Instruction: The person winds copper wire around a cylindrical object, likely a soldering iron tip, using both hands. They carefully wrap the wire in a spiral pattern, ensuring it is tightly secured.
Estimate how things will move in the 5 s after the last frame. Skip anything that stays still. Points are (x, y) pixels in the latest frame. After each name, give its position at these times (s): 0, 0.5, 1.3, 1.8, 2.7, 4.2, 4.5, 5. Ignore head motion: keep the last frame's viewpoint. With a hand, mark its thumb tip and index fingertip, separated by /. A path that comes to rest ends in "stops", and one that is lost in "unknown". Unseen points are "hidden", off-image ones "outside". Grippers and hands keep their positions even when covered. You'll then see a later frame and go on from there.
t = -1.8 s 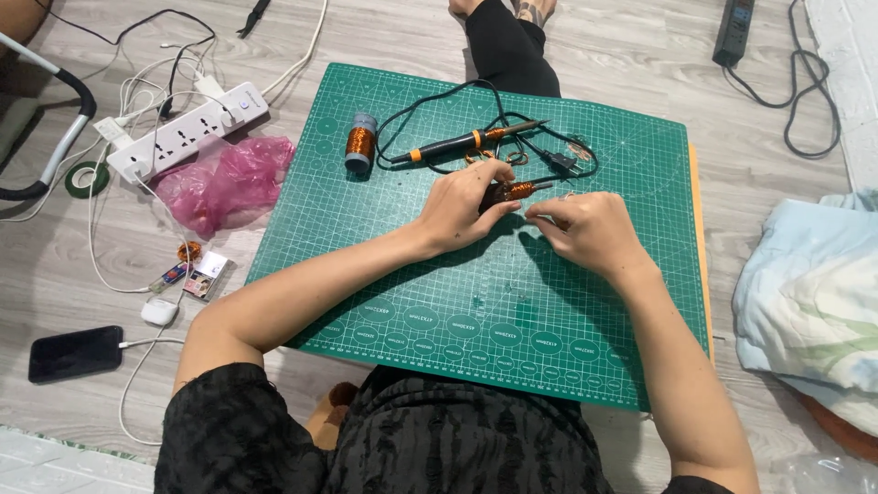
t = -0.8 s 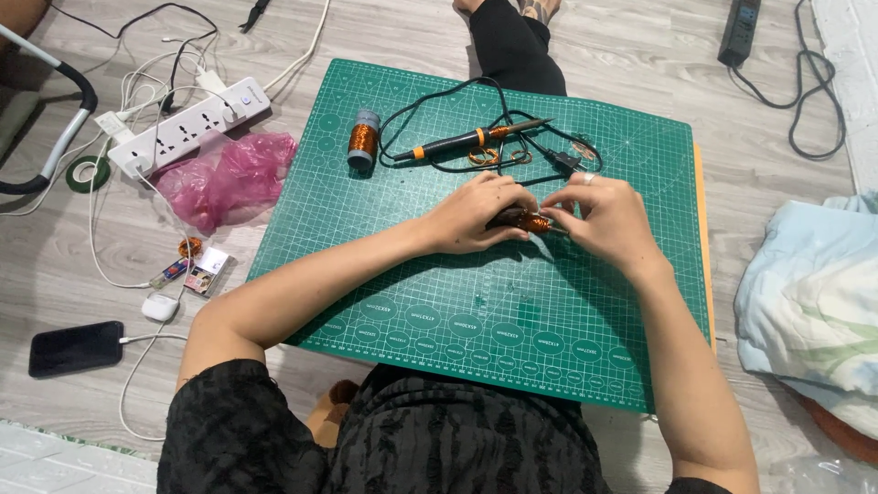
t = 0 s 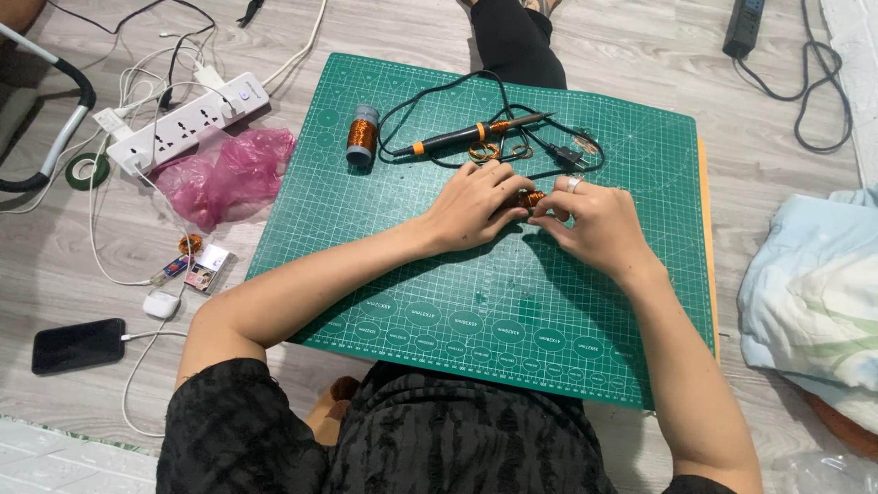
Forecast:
dark-handled tool wound with copper wire: (527, 199) (524, 183) (531, 200) (535, 229) (528, 187) (530, 190) (534, 209) (533, 235)
left hand: (527, 210)/(531, 188) (522, 195)/(530, 173) (526, 205)/(538, 192) (531, 244)/(536, 218) (524, 198)/(529, 177) (525, 201)/(540, 180) (526, 213)/(541, 199) (526, 239)/(539, 225)
right hand: (537, 217)/(543, 216) (542, 209)/(536, 211) (563, 212)/(550, 214) (560, 192)/(560, 191) (536, 210)/(539, 209) (543, 212)/(538, 213) (554, 217)/(538, 214) (547, 202)/(547, 201)

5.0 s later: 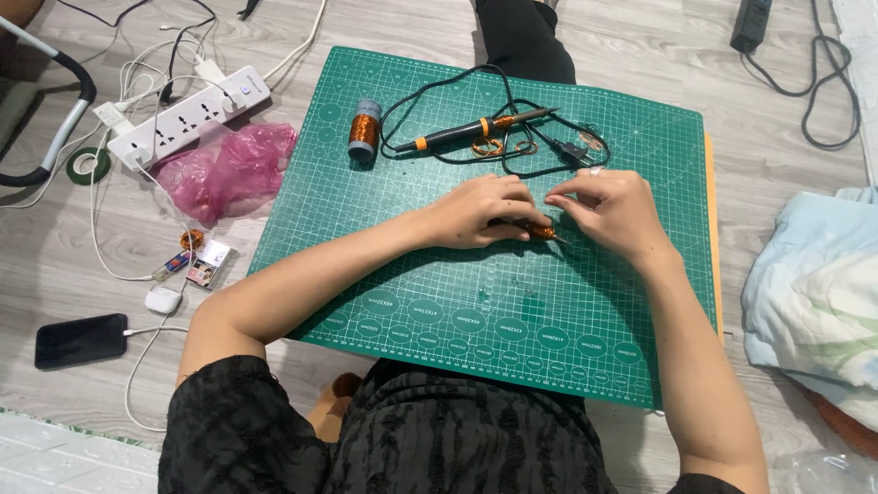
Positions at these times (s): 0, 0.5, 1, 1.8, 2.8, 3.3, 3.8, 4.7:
dark-handled tool wound with copper wire: (538, 231) (534, 186) (530, 177) (535, 219) (515, 150) (527, 171) (537, 211) (532, 184)
left hand: (530, 234)/(544, 220) (527, 199)/(536, 178) (522, 184)/(537, 167) (532, 231)/(549, 188) (515, 163)/(515, 149) (521, 175)/(528, 160) (533, 211)/(544, 201) (527, 197)/(531, 178)
right hand: (552, 197)/(553, 196) (542, 204)/(534, 205) (556, 202)/(541, 200) (572, 168)/(559, 175) (561, 188)/(539, 187) (569, 200)/(539, 199) (571, 196)/(548, 195) (550, 193)/(540, 198)

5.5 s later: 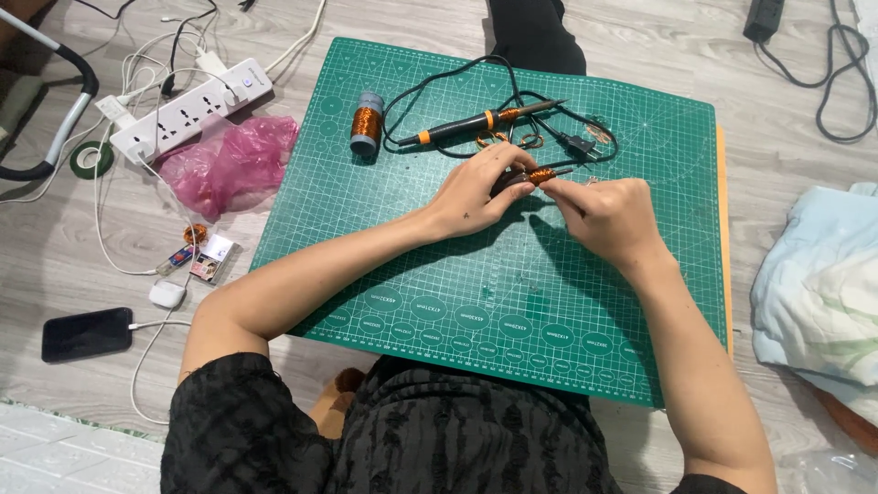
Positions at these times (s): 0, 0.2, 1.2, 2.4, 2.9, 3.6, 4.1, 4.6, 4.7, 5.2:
dark-handled tool wound with copper wire: (535, 177) (535, 180) (537, 177) (535, 171) (545, 210) (535, 166) (546, 221) (544, 220) (545, 216) (535, 173)
left hand: (530, 186)/(534, 171) (531, 187)/(534, 173) (530, 183)/(536, 169) (527, 172)/(537, 160) (540, 214)/(546, 191) (529, 173)/(538, 155) (538, 223)/(546, 214) (532, 234)/(536, 203) (534, 230)/(538, 198) (527, 189)/(537, 162)
right hand: (556, 182)/(549, 188) (556, 184)/(551, 190) (557, 186)/(547, 192) (570, 193)/(549, 191) (566, 184)/(566, 185) (558, 190)/(542, 188) (570, 193)/(565, 190) (558, 184)/(566, 191) stops

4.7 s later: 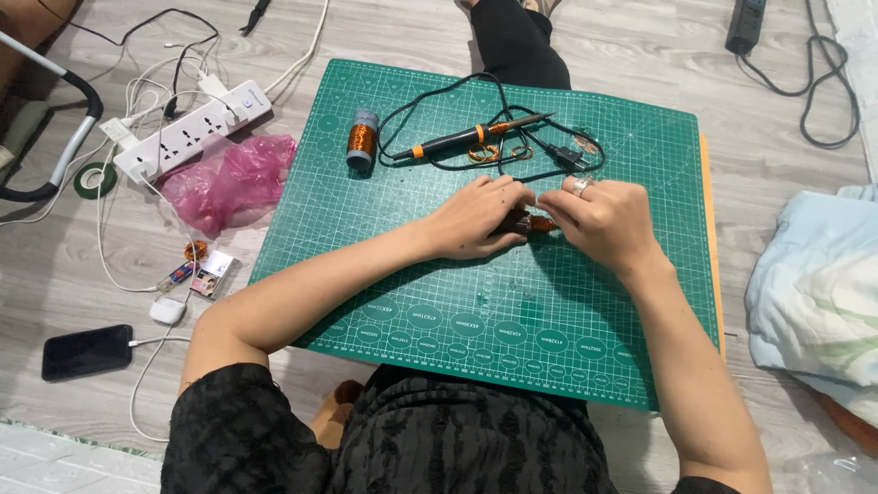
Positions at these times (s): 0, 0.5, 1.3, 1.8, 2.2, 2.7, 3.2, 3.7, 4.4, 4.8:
dark-handled tool wound with copper wire: (535, 224) (524, 183) (528, 225) (527, 220) (526, 200) (520, 193) (527, 221) (528, 229) (516, 183) (507, 171)
left hand: (525, 237)/(528, 206) (516, 198)/(526, 172) (526, 236)/(528, 215) (527, 229)/(536, 197) (526, 212)/(529, 192) (524, 205)/(526, 180) (525, 227)/(536, 207) (526, 238)/(538, 217) (519, 195)/(519, 176) (514, 183)/(519, 169)
right hand: (544, 195)/(553, 200) (547, 192)/(543, 202) (551, 195)/(559, 199) (550, 186)/(556, 192) (541, 201)/(549, 207) (544, 210)/(532, 213) (553, 209)/(541, 205) (559, 186)/(555, 188) (539, 200)/(540, 201) (533, 197)/(531, 197)

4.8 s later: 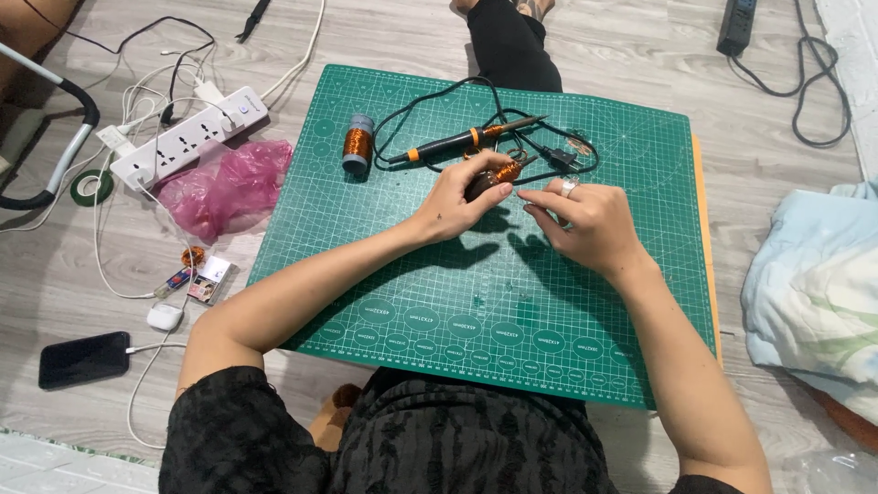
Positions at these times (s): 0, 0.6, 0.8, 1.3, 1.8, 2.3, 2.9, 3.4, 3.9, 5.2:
left hand: (509, 185)/(514, 172) (509, 183)/(514, 180) (509, 182)/(513, 181) (509, 177)/(511, 181) (508, 179)/(515, 176) (507, 181)/(516, 173) (514, 191)/(522, 185) (511, 184)/(519, 181) (517, 192)/(523, 186) (516, 194)/(520, 192)

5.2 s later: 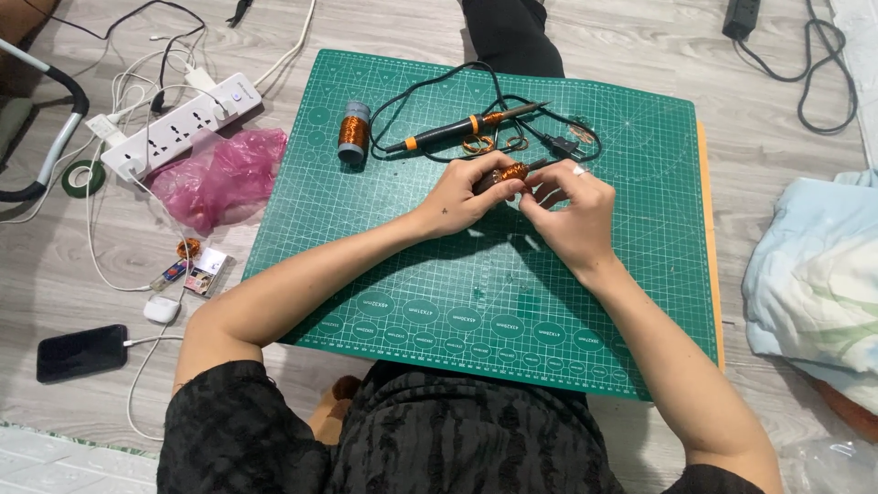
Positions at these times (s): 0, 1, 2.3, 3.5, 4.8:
dark-handled tool wound with copper wire: (509, 173) (482, 135) (491, 150) (477, 134) (490, 170)
left hand: (516, 182)/(521, 181) (485, 138)/(496, 142) (499, 156)/(506, 154) (477, 132)/(489, 139) (505, 178)/(509, 171)
right hand: (524, 187)/(527, 182) (557, 165)/(544, 154) (540, 185)/(533, 173) (557, 178)/(550, 176) (612, 148)/(590, 139)

